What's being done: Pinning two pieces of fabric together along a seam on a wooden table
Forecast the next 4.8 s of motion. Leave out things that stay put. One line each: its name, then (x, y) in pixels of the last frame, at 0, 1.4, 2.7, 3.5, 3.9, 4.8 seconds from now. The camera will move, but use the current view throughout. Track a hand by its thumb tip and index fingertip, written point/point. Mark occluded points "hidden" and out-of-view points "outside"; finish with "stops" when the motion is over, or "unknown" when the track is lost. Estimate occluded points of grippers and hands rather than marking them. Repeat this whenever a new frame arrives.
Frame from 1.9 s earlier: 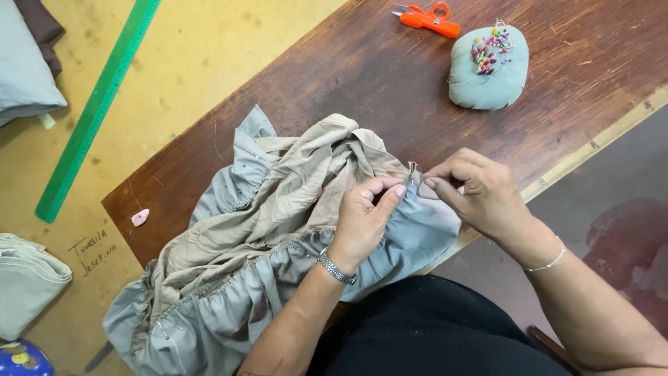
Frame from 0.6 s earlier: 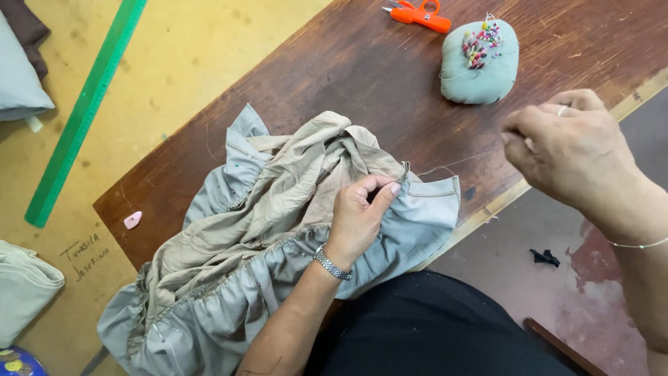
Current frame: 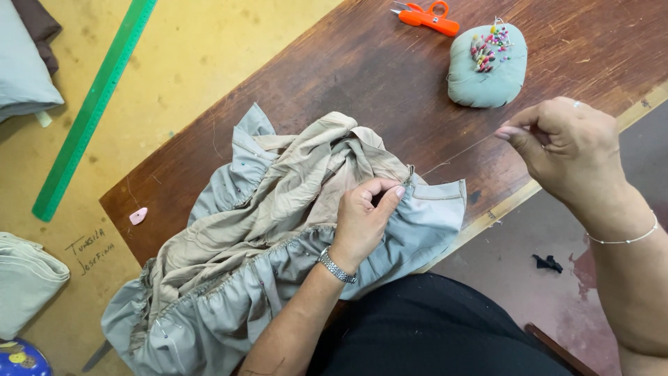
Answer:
left hand: (400, 190)/(404, 192) (402, 189)/(405, 178) (406, 197)/(401, 184) (402, 192)/(400, 183) (402, 203)/(401, 191) (418, 188)/(413, 176)
right hand: (496, 130)/(514, 130) (409, 190)/(412, 190) (442, 191)/(438, 177) (446, 203)/(416, 206) (425, 195)/(402, 202) (421, 194)/(428, 147)

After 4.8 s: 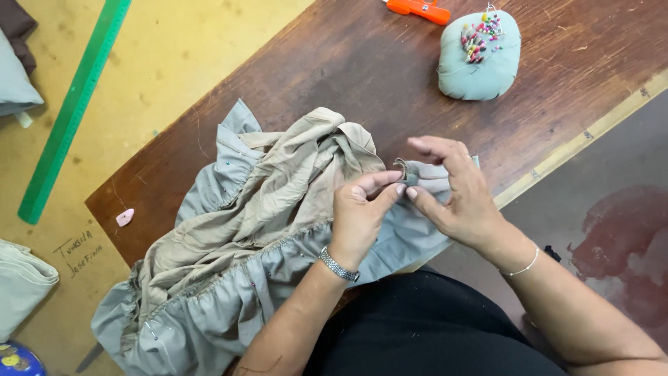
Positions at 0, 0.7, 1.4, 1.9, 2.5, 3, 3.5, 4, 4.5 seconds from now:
ball-head sewing pin: hidden hidden (506, 39) (425, 173) (412, 181) (415, 180) (416, 184) hidden hidden
left hand: (406, 185)/(401, 173) (407, 183)/(401, 169) (399, 172)/(400, 165) (398, 170)/(395, 162) (399, 172)/(396, 161) (402, 174)/(400, 165) (403, 173)/(402, 164) (406, 181)/(410, 157) (420, 207)/(405, 196)
right hand: (407, 192)/(414, 143) (404, 178)/(399, 150) (517, 48)/(517, 42) (430, 171)/(438, 174) (414, 184)/(418, 186) (422, 181)/(420, 183) (420, 189)/(420, 189) (425, 191)/(420, 182) (426, 190)/(425, 184)

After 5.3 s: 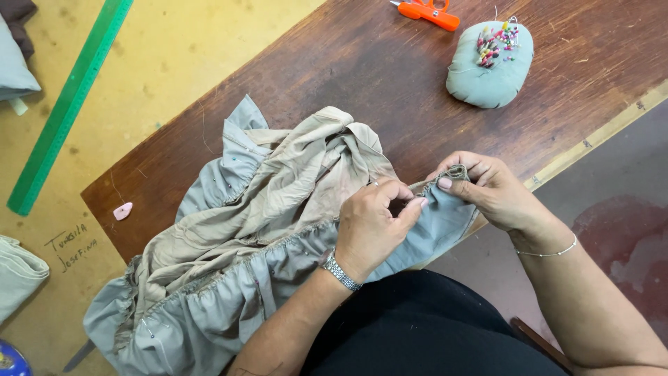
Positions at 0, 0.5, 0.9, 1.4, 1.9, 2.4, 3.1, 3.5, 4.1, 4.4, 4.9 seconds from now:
ball-head sewing pin: hidden hidden hidden hidden hidden (514, 60) (426, 190) (425, 192) (425, 195) (428, 197) hidden
left hand: (420, 203)/(411, 205) (419, 196)/(417, 192) (416, 208)/(406, 210) (427, 203)/(418, 176) (413, 187)/(418, 181) (403, 184)/(401, 176) (404, 180)/(403, 173) (402, 182)/(403, 173) (407, 185)/(407, 173) (408, 185)/(408, 175) (410, 192)/(413, 178)
right hand: (432, 179)/(429, 176) (431, 181)/(429, 178) (434, 178)/(433, 175) (432, 178)/(430, 175) (422, 169)/(421, 164) (521, 68)/(521, 56) (434, 193)/(440, 188) (434, 192)/(440, 191) (434, 197)/(432, 197) (436, 199)/(432, 197) (443, 195)/(454, 174)

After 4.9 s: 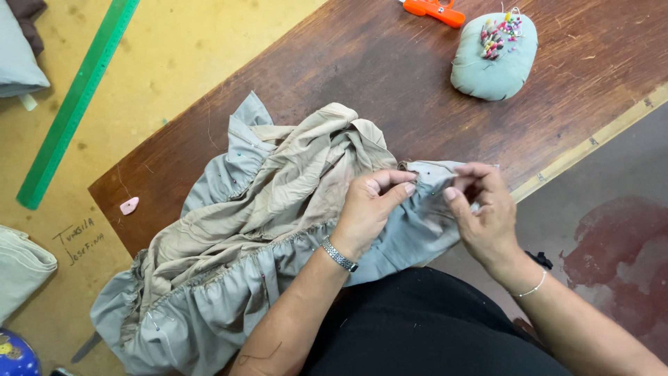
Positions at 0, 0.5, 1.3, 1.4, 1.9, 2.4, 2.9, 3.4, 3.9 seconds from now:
ball-head sewing pin: hidden hidden hidden hidden hidden hidden hidden (523, 34) (420, 192)
left hand: (415, 186)/(418, 173) (414, 225)/(400, 201) (416, 201)/(410, 203) (423, 208)/(409, 203) (405, 206)/(389, 176) (415, 195)/(416, 186) (404, 183)/(407, 174) (401, 189)/(402, 172) (401, 193)/(398, 180)
right hand: (449, 189)/(460, 168) (426, 192)/(423, 182) (435, 187)/(434, 183) (436, 186)/(434, 183) (436, 184)/(435, 181) (427, 180)/(429, 170) (437, 146)/(437, 127) (536, 31)/(536, 30) (430, 191)/(434, 187)

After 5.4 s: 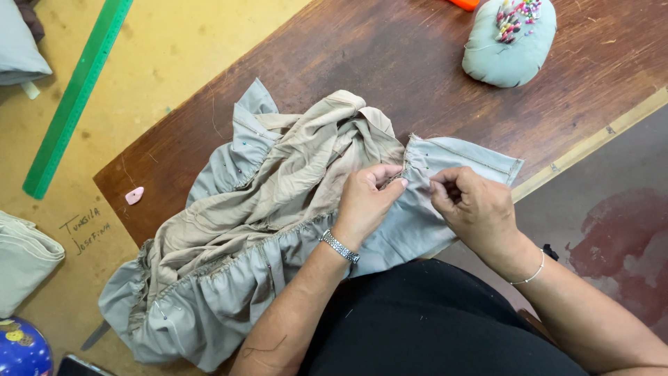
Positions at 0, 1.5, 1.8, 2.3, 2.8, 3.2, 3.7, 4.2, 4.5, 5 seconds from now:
left hand: (407, 181)/(406, 169) (405, 177)/(408, 168) (404, 178)/(404, 168) (405, 177)/(410, 168) (413, 178)/(425, 167) (359, 227)/(364, 198) (362, 216)/(351, 190) (278, 255)/(269, 230) (257, 254)/(256, 236) (249, 244)/(251, 235)
right hand: (434, 181)/(439, 181) (430, 190)/(436, 189) (429, 190)/(433, 189) (428, 193)/(429, 191) (419, 191)/(404, 147) (441, 178)/(443, 168) (441, 166)/(438, 154) (435, 151)/(443, 148) (433, 148)/(438, 143) (435, 151)/(439, 140)

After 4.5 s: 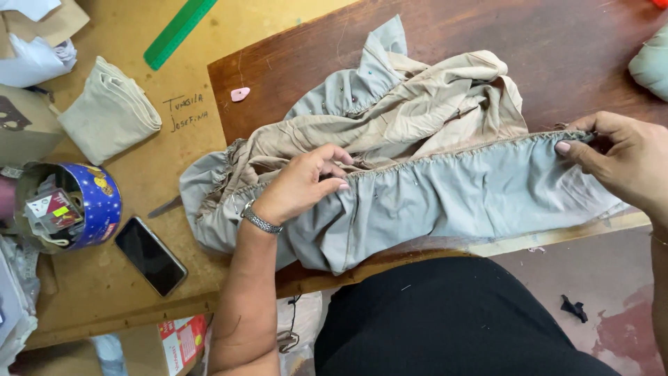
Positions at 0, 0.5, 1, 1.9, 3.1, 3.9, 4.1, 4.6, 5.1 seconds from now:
left hand: (346, 184)/(350, 167) (348, 170)/(349, 164) (411, 178)/(412, 159) (404, 176)/(410, 161) (502, 156)/(495, 151) (489, 173)/(478, 165) (498, 166)/(484, 159) (491, 162)/(489, 156) (493, 182)/(496, 137)
right hand: (559, 142)/(566, 139) (560, 146)/(568, 137) (451, 173)/(452, 156) (477, 164)/(485, 149) (522, 167)/(530, 133) (533, 152)/(530, 148) (535, 151)/(532, 150) (532, 164)/(531, 152) (533, 158)/(533, 149)

